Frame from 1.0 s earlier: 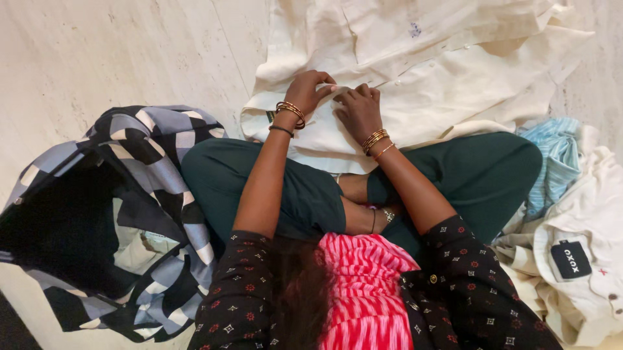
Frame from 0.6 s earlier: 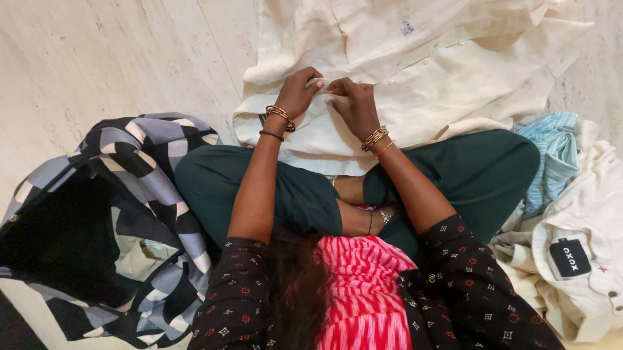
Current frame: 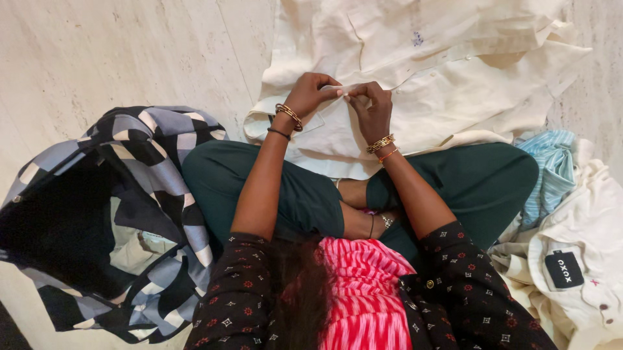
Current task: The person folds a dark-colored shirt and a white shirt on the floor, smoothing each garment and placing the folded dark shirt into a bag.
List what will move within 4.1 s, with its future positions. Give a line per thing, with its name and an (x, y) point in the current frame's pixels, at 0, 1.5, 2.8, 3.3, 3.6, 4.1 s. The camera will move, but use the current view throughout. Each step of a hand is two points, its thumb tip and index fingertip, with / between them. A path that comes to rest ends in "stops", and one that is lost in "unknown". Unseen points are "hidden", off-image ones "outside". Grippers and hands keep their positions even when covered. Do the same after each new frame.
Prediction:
white button-up shirt: (411, 78) (409, 84) (407, 83) (390, 84) (390, 85) (396, 86)
left hand: (342, 94)/(338, 91) (344, 95)/(340, 89) (335, 98)/(325, 88) (283, 92)/(290, 89) (334, 119)/(344, 94) (359, 102)/(360, 93)
right hand: (346, 97)/(354, 95) (348, 96)/(356, 91) (347, 102)/(356, 83) (402, 112)/(415, 85) (426, 120)/(437, 88) (369, 112)/(372, 105)

